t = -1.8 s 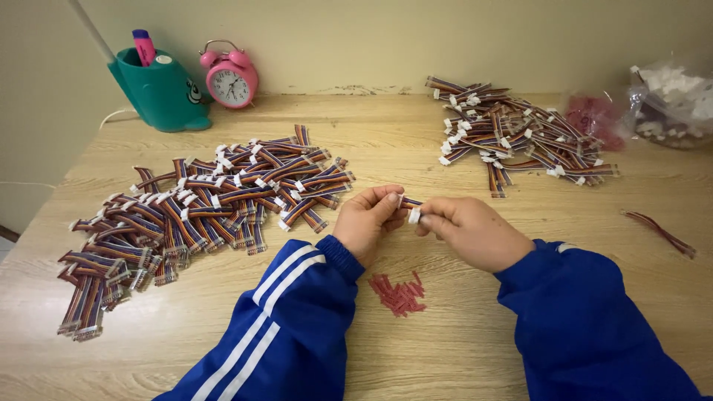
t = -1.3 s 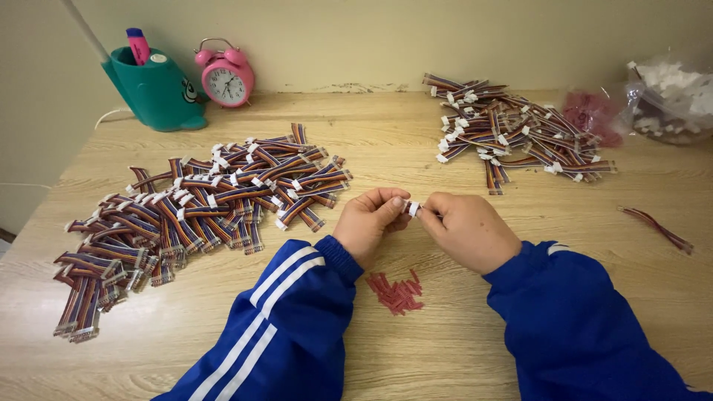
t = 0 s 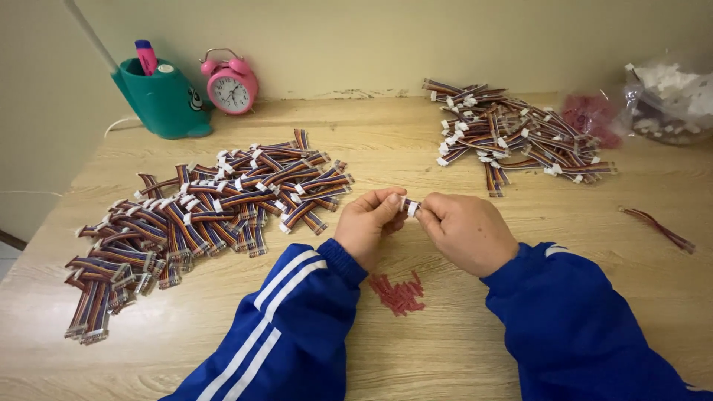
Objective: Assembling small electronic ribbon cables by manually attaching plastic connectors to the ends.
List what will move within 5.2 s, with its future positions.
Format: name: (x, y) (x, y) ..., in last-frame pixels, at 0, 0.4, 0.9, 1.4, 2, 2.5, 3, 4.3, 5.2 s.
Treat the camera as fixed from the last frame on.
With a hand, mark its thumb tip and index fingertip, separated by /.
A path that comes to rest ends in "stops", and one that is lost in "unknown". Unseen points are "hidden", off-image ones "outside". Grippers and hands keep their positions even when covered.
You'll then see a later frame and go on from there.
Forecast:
ribbon cable with white connector: (418, 209) (415, 212) (415, 208) (420, 211) (414, 213) (416, 209) (452, 197) (523, 174) (566, 155)
ribbon cable with white connector: (405, 205) (408, 204) (406, 203) (411, 209) (410, 206) (406, 205) (412, 202) (315, 173) hidden
left hand: (399, 196)/(403, 193) (399, 197)/(404, 193) (401, 195)/(405, 190) (407, 202)/(412, 196) (398, 202)/(404, 198) (401, 198)/(405, 193) (383, 191)/(390, 187) (281, 159)/(283, 151) (389, 205)/(396, 187)
right hand: (422, 209)/(431, 224) (420, 212)/(431, 226) (420, 210)/(428, 223) (426, 210)/(432, 224) (419, 213)/(429, 228) (424, 210)/(425, 220) (430, 205)/(443, 196) (499, 177)/(515, 175) (546, 163)/(550, 177)

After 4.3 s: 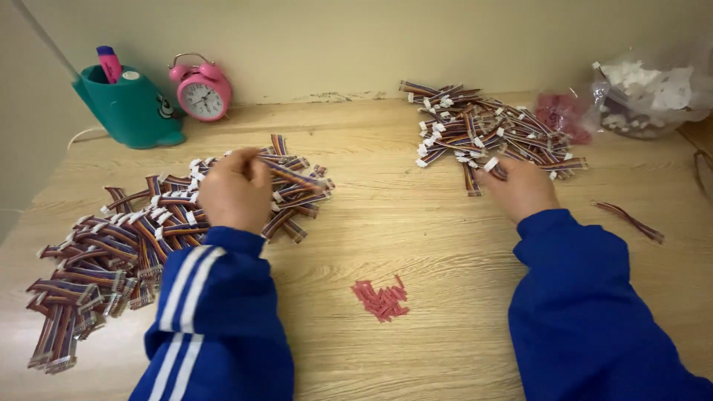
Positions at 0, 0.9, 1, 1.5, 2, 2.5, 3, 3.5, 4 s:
ribbon cable with white connector: (497, 169) (535, 149) (537, 143) (457, 181) (467, 164) (409, 266) (400, 265) (429, 197) (431, 196)
ribbon cable with white connector: hidden (499, 163) (493, 162) (409, 196) (405, 185) (390, 189) (391, 190) (391, 188) (391, 202)
left hand: (256, 163)/(258, 155) (367, 205)/(374, 186) (373, 198)/(375, 185) (374, 193)/(378, 194) (373, 191)/(376, 199) (359, 193)/(360, 186) (362, 196)/(361, 190) (362, 196)/(362, 191) (370, 199)/(374, 196)
right hand: (474, 173)/(490, 170) (517, 157)/(522, 171) (516, 154)/(513, 160) (439, 199)/(440, 194) (443, 174)/(457, 170) (404, 287)/(398, 278) (401, 278)/(397, 266) (413, 207)/(411, 207) (409, 204)/(410, 198)

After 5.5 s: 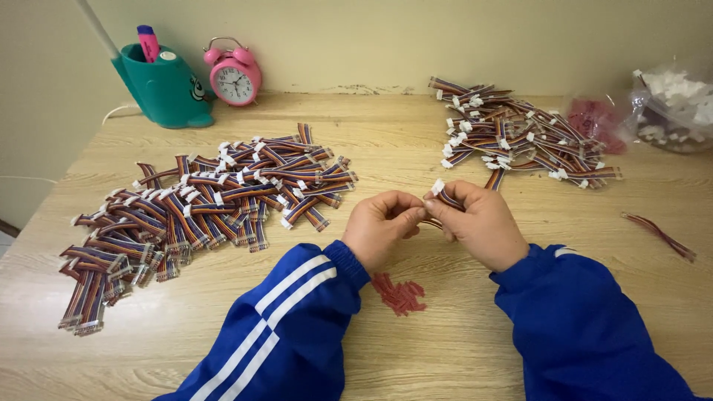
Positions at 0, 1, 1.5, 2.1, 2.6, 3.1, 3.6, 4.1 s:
ribbon cable with white connector: (449, 198) (450, 213) (452, 213) (443, 223) (444, 220) (443, 215) (456, 207) (442, 210)
ribbon cable with white connector: (431, 222) (417, 221) (429, 210) (428, 216) (428, 212) (425, 211) (423, 205) (417, 203)
small red plastic clip: hidden (416, 203) (423, 208) (420, 214) (418, 210) (416, 207) (403, 204) (401, 202)
left hand: (425, 212)/(423, 206) (414, 208)/(414, 207) (409, 205)/(410, 190) (411, 214)/(406, 195) (408, 210)/(405, 194) (410, 208)/(409, 197) (401, 202)/(402, 190) (396, 201)/(399, 189)
right hand: (427, 203)/(431, 204) (418, 210)/(419, 192) (424, 212)/(427, 200) (423, 220)/(428, 211) (421, 212)/(421, 206) (422, 212)/(416, 204) (430, 210)/(431, 182) (431, 218)/(416, 195)

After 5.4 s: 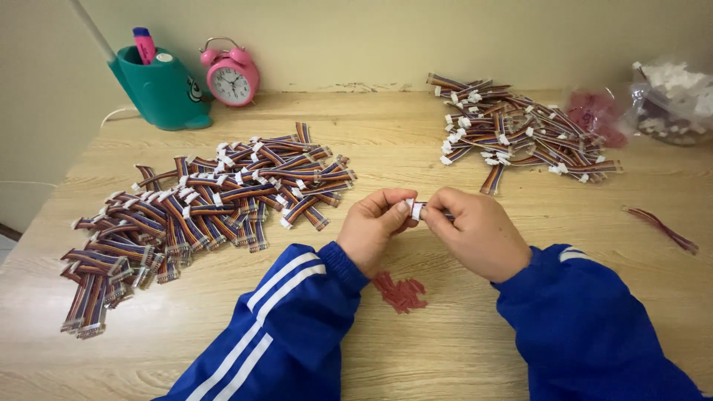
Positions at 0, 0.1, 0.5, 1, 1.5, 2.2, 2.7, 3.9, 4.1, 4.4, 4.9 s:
ribbon cable with white connector: (427, 213) (427, 213) (427, 213) (429, 211) (421, 205) (468, 183) (442, 198) (500, 172) (524, 157) (514, 148) (489, 163)
ribbon cable with white connector: (413, 205) (413, 205) (412, 205) (412, 208) (408, 203) (416, 190) (394, 201) hidden hidden hidden hidden
ribbon cable with white connector: hidden hidden hidden hidden hidden hidden hidden hidden hidden (456, 168) (425, 179)
left hand: (409, 205)/(412, 195) (409, 205)/(412, 195) (407, 203)/(411, 192) (410, 208)/(415, 196) (403, 202)/(407, 190) (381, 180)/(380, 177) (365, 189)/(365, 183) (358, 179)/(369, 162) (368, 188)/(372, 164) (377, 183)/(375, 168) (389, 191)/(388, 187)
right hand: (429, 211)/(431, 218) (428, 211)/(432, 219) (431, 208)/(431, 218) (430, 207)/(430, 216) (430, 205)/(427, 206) (444, 188)/(464, 202) (425, 202)/(431, 211) (490, 178)/(505, 181) (508, 159)/(526, 162) (498, 153)/(504, 169) (465, 165)/(467, 171)

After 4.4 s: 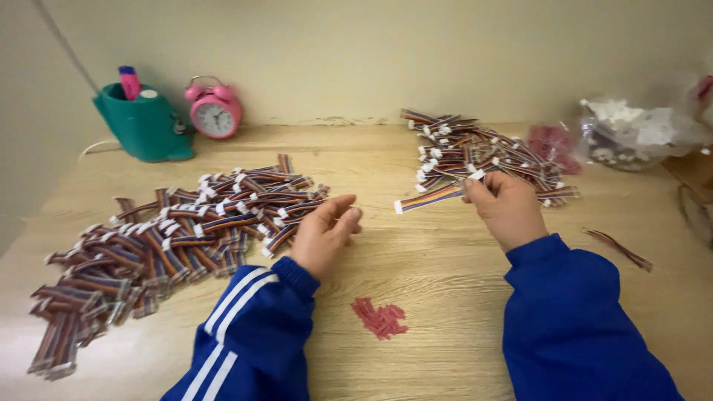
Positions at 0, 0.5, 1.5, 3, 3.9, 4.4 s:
ribbon cable with white connector: (481, 178) (459, 193) (447, 206) (408, 275) (431, 224) (423, 229)
ribbon cable with white connector: (431, 197) (402, 208) (394, 214) (390, 211) (400, 238) (396, 237)
left hand: (358, 213)/(355, 198) (369, 220)/(368, 216) (362, 217)/(365, 212) (355, 216)/(356, 207) (389, 237)/(390, 227) (391, 236)/(392, 232)
right hand: (468, 183)/(474, 198) (437, 195)/(440, 200) (419, 207)/(427, 201) (395, 298)/(396, 293) (407, 226)/(410, 231) (398, 225)/(401, 234)

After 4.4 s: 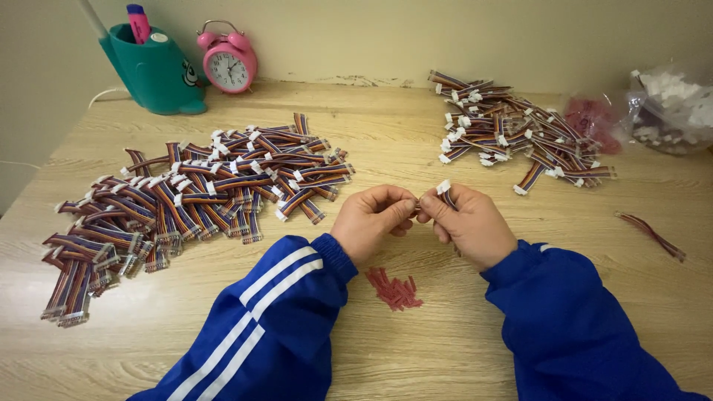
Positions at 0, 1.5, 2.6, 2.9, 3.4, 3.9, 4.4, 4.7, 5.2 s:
ribbon cable with white connector: (449, 199) (446, 212) (441, 216) (438, 217) (432, 217) (436, 214) (439, 194) (430, 207) (430, 213)
small red plastic clip: hidden (423, 209) (413, 214) (413, 216) (407, 213) hidden hidden hidden hidden
left hand: (413, 205)/(414, 201) (402, 208)/(405, 200) (405, 212)/(402, 185) (405, 213)/(400, 187) (402, 210)/(397, 187) (403, 209)/(401, 199) (390, 199)/(390, 188) (391, 196)/(393, 186) (401, 207)/(406, 199)
right hand: (423, 194)/(425, 203) (426, 212)/(424, 198) (419, 219)/(416, 206) (417, 221)/(412, 208) (413, 217)/(411, 205) (415, 215)/(411, 202) (433, 197)/(425, 178) (432, 209)/(432, 209) (426, 210)/(428, 216)

